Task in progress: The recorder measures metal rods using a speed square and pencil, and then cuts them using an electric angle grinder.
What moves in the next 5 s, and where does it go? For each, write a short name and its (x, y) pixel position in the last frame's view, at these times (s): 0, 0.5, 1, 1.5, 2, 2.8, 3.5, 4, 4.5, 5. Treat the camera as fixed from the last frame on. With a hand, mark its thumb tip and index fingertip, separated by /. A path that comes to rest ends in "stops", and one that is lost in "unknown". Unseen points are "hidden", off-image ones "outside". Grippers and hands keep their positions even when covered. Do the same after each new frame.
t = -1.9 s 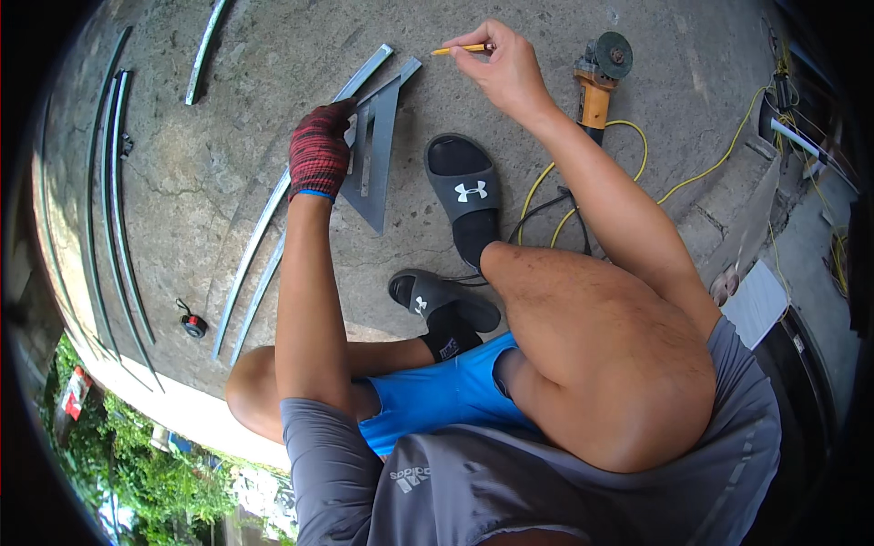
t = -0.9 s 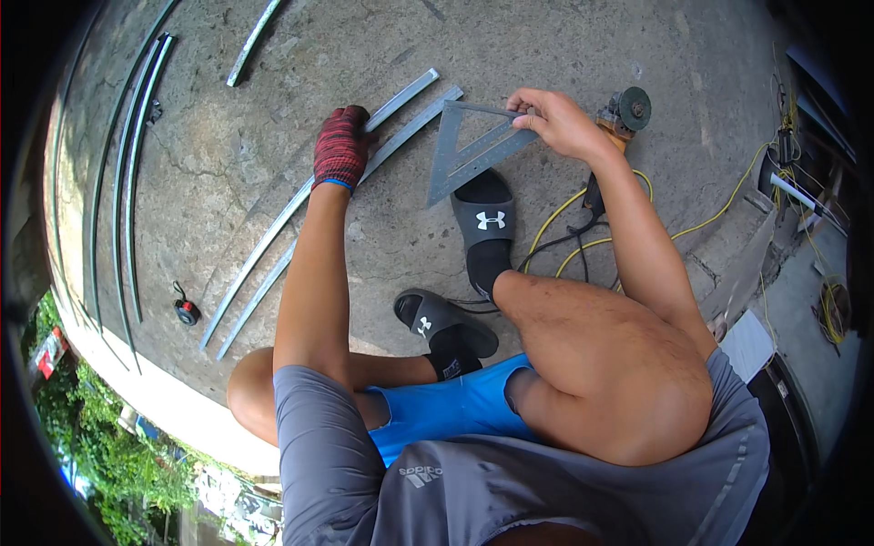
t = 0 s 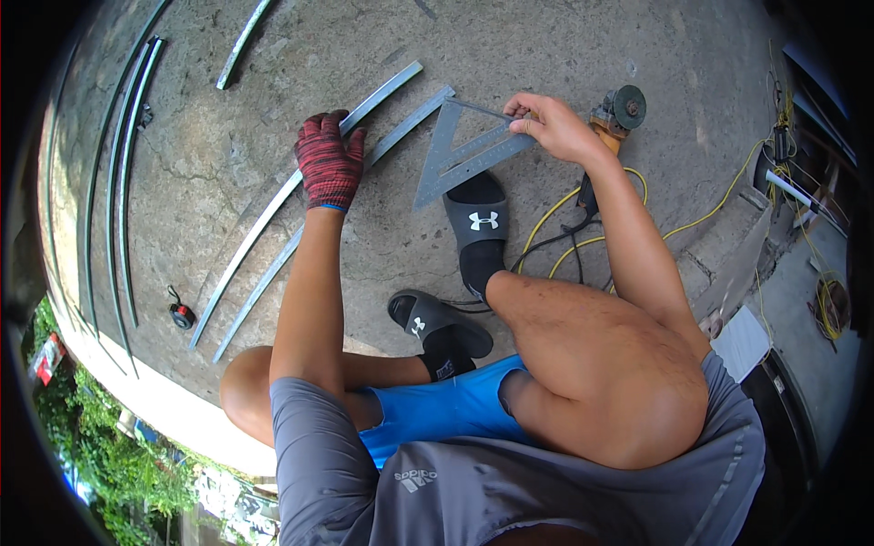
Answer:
gray metal speed square: (460, 157) (477, 135) (504, 78) (455, 60) (391, 98) (392, 90) stops
yellow pencil: (520, 113) (544, 100) (574, 88) (494, 118) (493, 103) (490, 80) (469, 96) (465, 100) stops
silver square metal rod: (299, 236) (310, 216) (317, 220) (319, 208) stops
left hand: (356, 134)/(347, 113) (382, 149)/(378, 131) (398, 157)/(389, 138) (382, 125)/(366, 112) (387, 129)/(360, 104) (409, 143)/(411, 131) (416, 152)/(416, 141) stops
right hand: (512, 125)/(510, 114) (531, 113)/(528, 103) (549, 93)/(547, 86) (476, 92)/(478, 90) (484, 98)/(468, 103) (485, 77)/(475, 74) (469, 97)/(460, 89) (466, 104)/(457, 95) stops

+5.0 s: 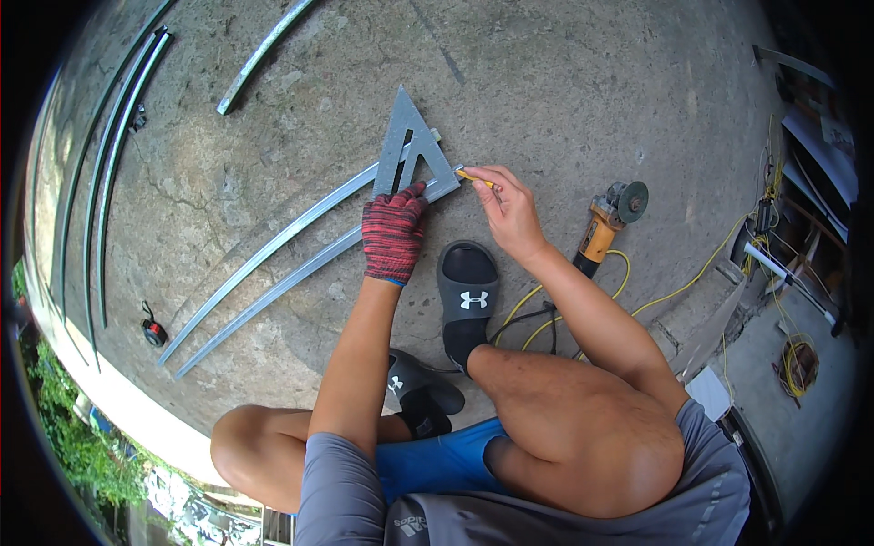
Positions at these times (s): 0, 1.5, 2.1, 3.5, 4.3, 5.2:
gray metal speed square: (411, 149) (383, 130) (384, 114) (381, 114) (293, 110) (289, 126)
yellow pencil: (477, 179) (489, 172) (484, 152) (454, 140) (513, 182) (523, 186)
left hand: (420, 214)/(423, 203) (396, 193)/(399, 186) (389, 170)/(390, 162) (387, 165)/(388, 153) (311, 156)/(308, 142) (383, 223)/(381, 203)
right hand: (478, 183)/(470, 172) (490, 171)/(484, 162) (481, 150)/(475, 143) (446, 144)/(441, 134) (508, 169)/(504, 180) (519, 172)/(508, 173)

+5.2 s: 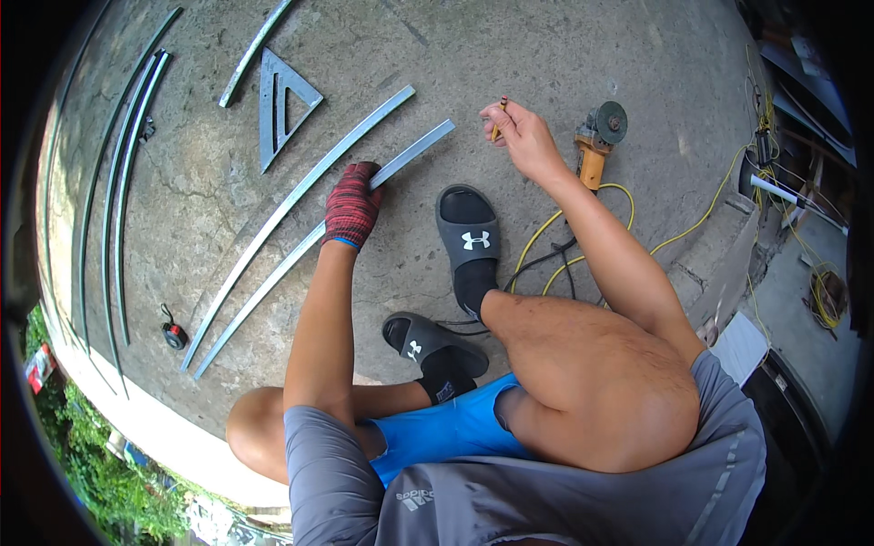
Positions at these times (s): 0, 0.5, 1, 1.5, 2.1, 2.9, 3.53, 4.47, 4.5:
yellow pencil: (498, 120) (455, 147) (318, 139) (299, 161) stops
orange angle grinder: (594, 157) (594, 157) (594, 157) (596, 163) (585, 139) (551, 117) (578, 115) (531, 103) (530, 103)
left hand: (380, 187)/(375, 169) (394, 182)/(386, 165) (326, 145)/(323, 141) (387, 180)/(369, 155) (451, 175)/(426, 145) (561, 216)/(526, 163) (503, 191)/(479, 150) (405, 179)/(407, 155) (405, 179)/(407, 155)
right hand: (493, 110)/(486, 117) (454, 160)/(455, 144) (459, 154)/(462, 149) (598, 156)/(610, 160) (559, 144)/(569, 134) (548, 105)/(535, 101) (566, 117)/(566, 111) (539, 125)/(539, 113) (539, 125)/(538, 113)

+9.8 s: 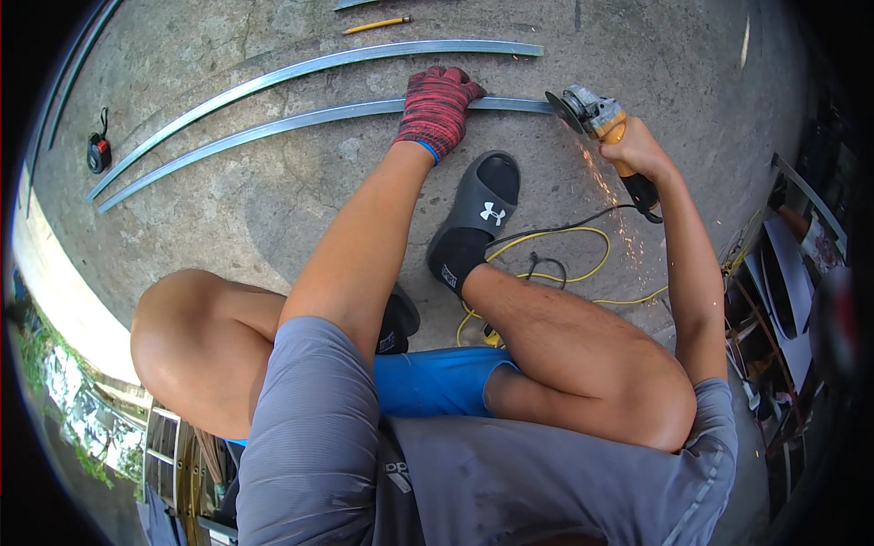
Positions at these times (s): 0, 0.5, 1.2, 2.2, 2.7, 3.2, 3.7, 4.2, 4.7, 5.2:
orange angle grinder: (612, 134) (612, 134) (612, 135) (615, 137) (616, 139) (615, 137) (613, 136) (611, 132) (612, 134) (633, 147)

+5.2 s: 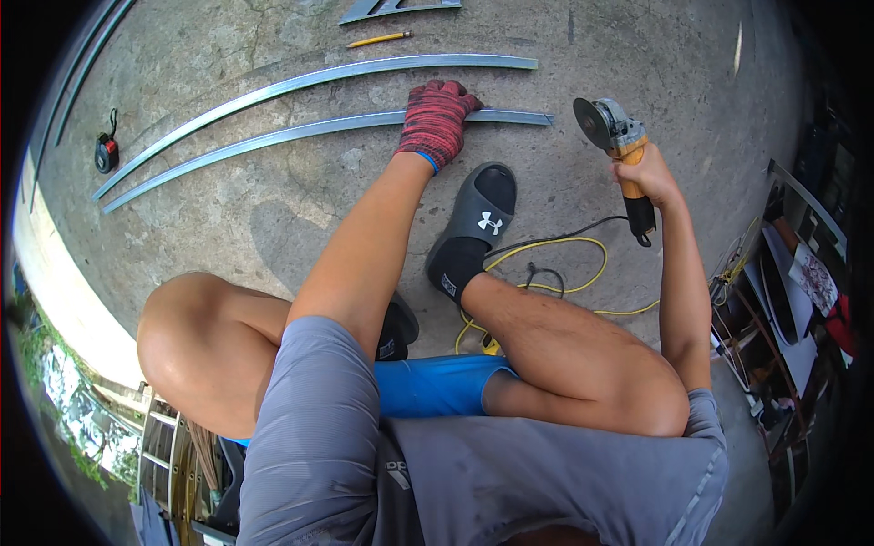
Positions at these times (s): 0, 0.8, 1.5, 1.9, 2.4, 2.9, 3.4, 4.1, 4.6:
orange angle grinder: (628, 157) (630, 173) (621, 134) stops
silver square metal rod: (300, 82) (336, 89) (337, 89) (332, 99) stops
left hand: (463, 123)/(477, 103) (448, 81)/(459, 66) (452, 92)/(465, 71) (451, 97)/(465, 79) stops
right hand: (613, 169)/(615, 161) (614, 173)/(617, 167) (612, 149)/(615, 142) stops

